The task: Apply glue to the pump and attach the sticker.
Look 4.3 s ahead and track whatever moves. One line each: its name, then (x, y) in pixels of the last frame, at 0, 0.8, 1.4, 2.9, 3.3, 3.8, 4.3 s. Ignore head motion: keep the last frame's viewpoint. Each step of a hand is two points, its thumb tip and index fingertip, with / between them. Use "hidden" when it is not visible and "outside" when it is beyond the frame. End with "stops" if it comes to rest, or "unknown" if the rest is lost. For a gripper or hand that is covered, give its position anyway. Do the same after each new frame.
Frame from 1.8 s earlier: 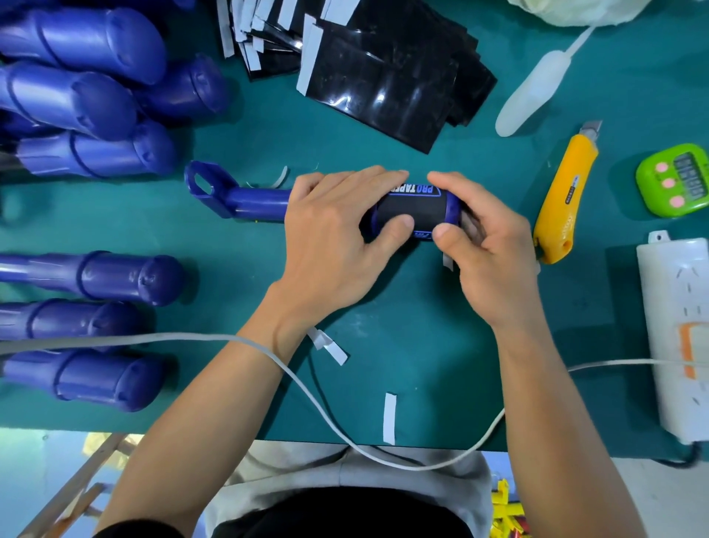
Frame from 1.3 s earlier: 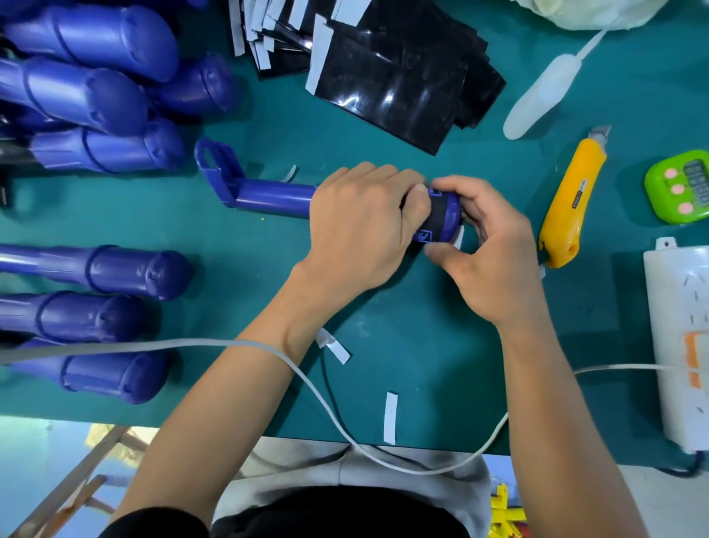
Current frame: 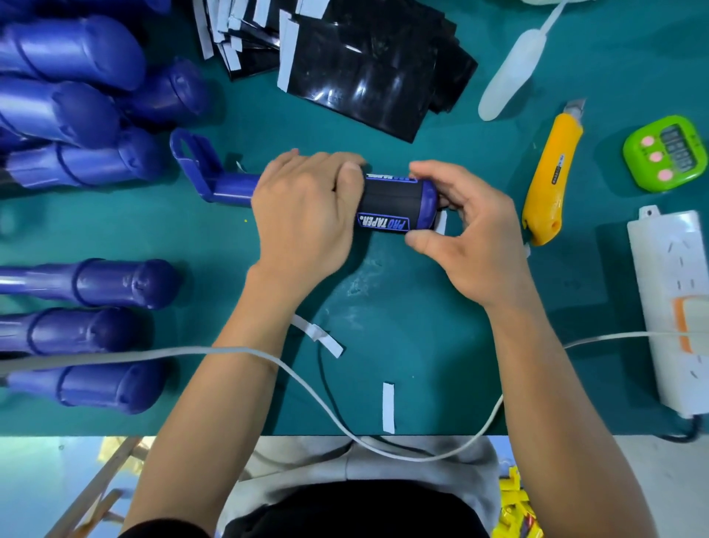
blue pump with black ProTaper label: (308, 196) (433, 265) (424, 272) (419, 274) (427, 271) stops
left hand: (339, 156)/(355, 170) (370, 175)/(373, 137) (375, 191)/(398, 140) (368, 189)/(389, 147) (413, 224)/(403, 130) (389, 166)/(387, 126) (415, 213)/(399, 138)
right hand: (406, 239)/(415, 168) (434, 185)/(399, 181) (423, 187)/(385, 182) (416, 196)/(381, 188) (430, 185)/(390, 187) stops

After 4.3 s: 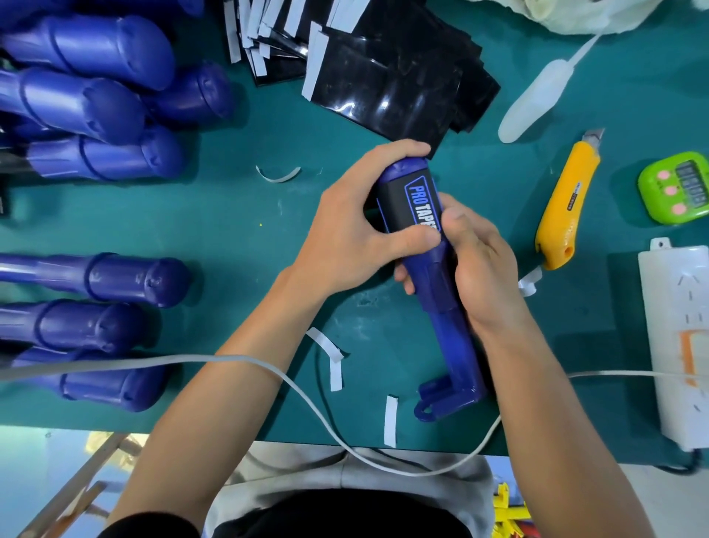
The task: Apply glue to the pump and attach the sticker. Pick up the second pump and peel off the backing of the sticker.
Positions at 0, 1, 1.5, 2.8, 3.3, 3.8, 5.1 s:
blue pump with black ProTaper label: (436, 288) (428, 223) (413, 220) (478, 240) outside outside outside
left hand: (432, 231)/(421, 158) (309, 152)/(334, 159) (324, 165)/(343, 147) (361, 299)/(392, 198) outside outside (570, 164)/(607, 148)
right hand: (445, 203)/(405, 206) (460, 249)/(442, 189) (442, 237)/(431, 191) (496, 273)/(486, 205) unknown

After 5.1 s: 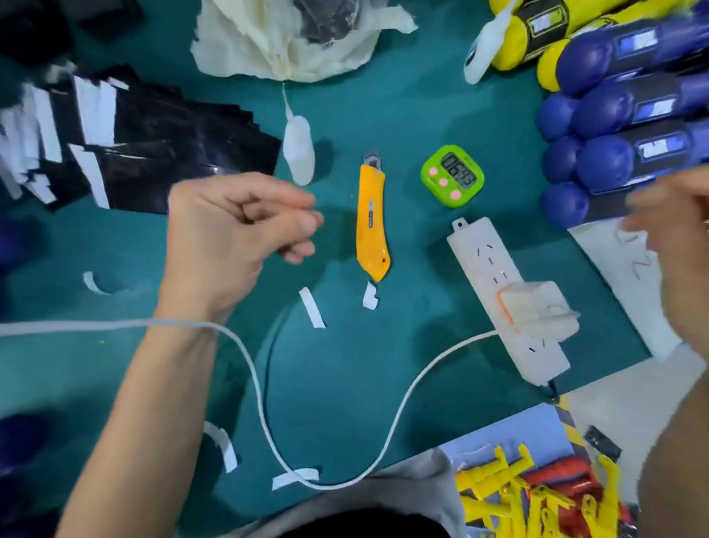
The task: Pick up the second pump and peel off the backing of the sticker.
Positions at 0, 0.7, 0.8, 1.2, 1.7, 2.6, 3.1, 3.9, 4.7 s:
plain blue pump: outside outside outside outside (8, 384) (186, 278) (179, 290) (170, 292) (170, 292)
black ProTaper sticker: (161, 177) (161, 177) (161, 177) (161, 177) (161, 177) (164, 183) (243, 249) (241, 351) (263, 355)
white sticker backing strip: (94, 180) (94, 180) (94, 180) (94, 180) (94, 180) (93, 187) (199, 197) (202, 329) (236, 302)
left hand: (309, 215)/(311, 203) outside outside outside (43, 400)/(27, 351) (202, 300)/(196, 255) (201, 293)/(188, 246) (205, 334)/(186, 354) (250, 305)/(238, 307)
right hand: (648, 182)/(628, 198) (99, 293)/(47, 244) (53, 284)/outside outside (131, 358)/(62, 325) (179, 220)/(168, 183) (256, 239)/(224, 229) (251, 304)/(245, 325) (255, 297)/(251, 277)

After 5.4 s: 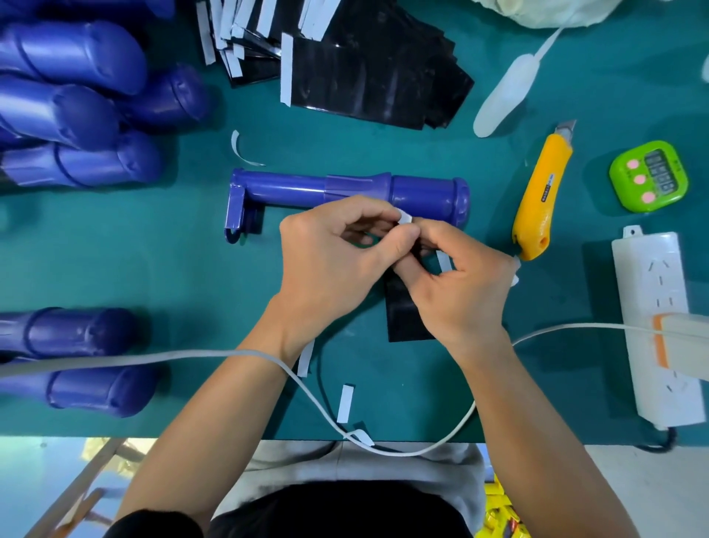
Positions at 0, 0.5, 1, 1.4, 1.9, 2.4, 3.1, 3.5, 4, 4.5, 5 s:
white sticker backing strip: (403, 217) (398, 212) (397, 214) (401, 218) (399, 225) (400, 230) stops
left hand: (413, 222)/(404, 213) (399, 213)/(405, 204) (400, 223)/(404, 219) (394, 225)/(397, 220) (388, 224)/(394, 223) (377, 227)/(384, 237) (386, 232)/(390, 237) (386, 227)/(392, 223) (379, 237)/(387, 240) (403, 230)/(403, 225) (396, 240)/(398, 241)
right hand: (404, 235)/(405, 229) (410, 232)/(409, 228) (408, 233)/(404, 231) (405, 235)/(402, 233) (415, 236)/(408, 249) (413, 235)/(403, 239) (415, 233)/(403, 241) (418, 233)/(406, 232) (421, 232)/(408, 248) (420, 232)/(407, 234) (417, 232)/(406, 240)

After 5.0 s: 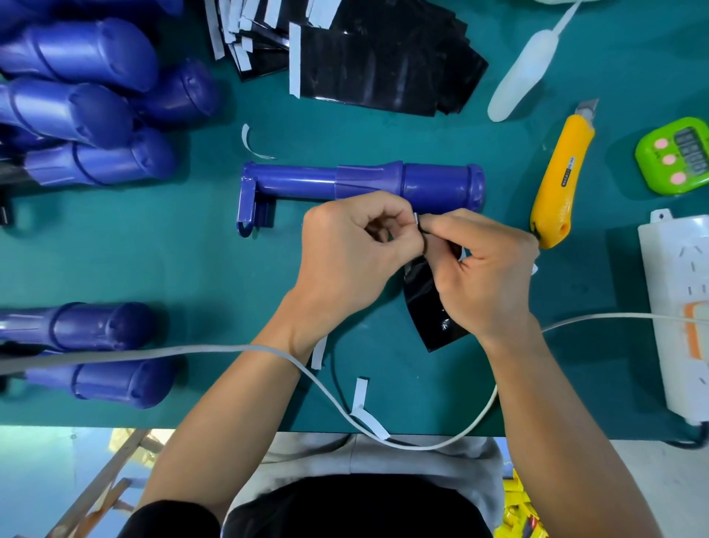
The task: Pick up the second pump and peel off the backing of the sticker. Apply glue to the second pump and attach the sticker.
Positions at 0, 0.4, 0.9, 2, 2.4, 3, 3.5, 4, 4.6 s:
plain blue pump: (361, 183) (361, 183) (361, 183) (353, 161) (348, 160) stops
black ProTaper sticker: (429, 288) (429, 286) (468, 249) (430, 305) stops
white sticker backing strip: (417, 220) (412, 219) (309, 174) (326, 278) stops
translucent white glue bottle: (524, 74) (524, 74) hidden (590, 66) (536, 124) (568, 125) (626, 109) (547, 71) (544, 78)
left hand: (409, 231)/(412, 231) (404, 224)/(405, 226) (286, 188)/(293, 178) (395, 175)/(387, 129) (394, 179)/(371, 134) (401, 169)/(374, 127) (407, 183)/(381, 129) stops
right hand: (431, 222)/(420, 230) (431, 228)/(418, 217) (469, 219)/(467, 209) (558, 103)/(602, 29) (514, 147)/(548, 121) (544, 142)/(550, 129) (580, 100)/(557, 125) (487, 68)/(476, 102) (488, 72)/(479, 123)

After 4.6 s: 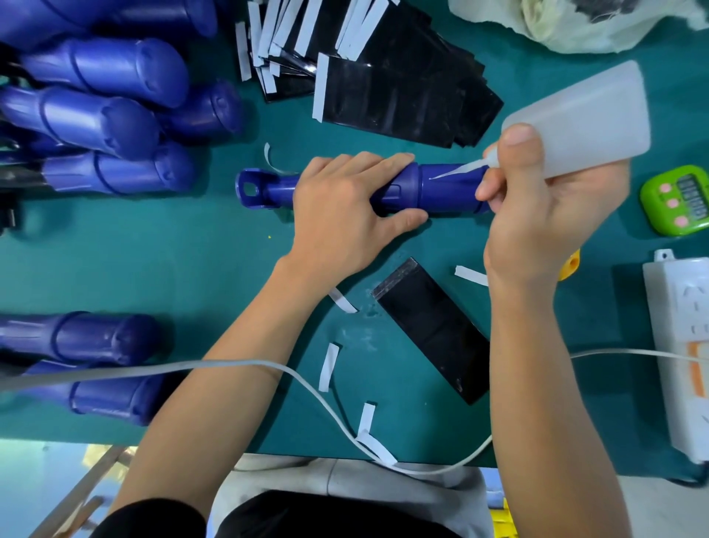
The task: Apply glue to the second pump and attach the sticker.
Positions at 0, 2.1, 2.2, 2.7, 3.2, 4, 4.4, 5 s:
translucent white glue bottle: (576, 124) (640, 136) (643, 136) (568, 143) (599, 140) hidden hidden (537, 116)
right hand: (516, 113)/(506, 160) (607, 457)/(609, 496) outside (514, 134)/(502, 159) (539, 133)/(539, 158) unknown

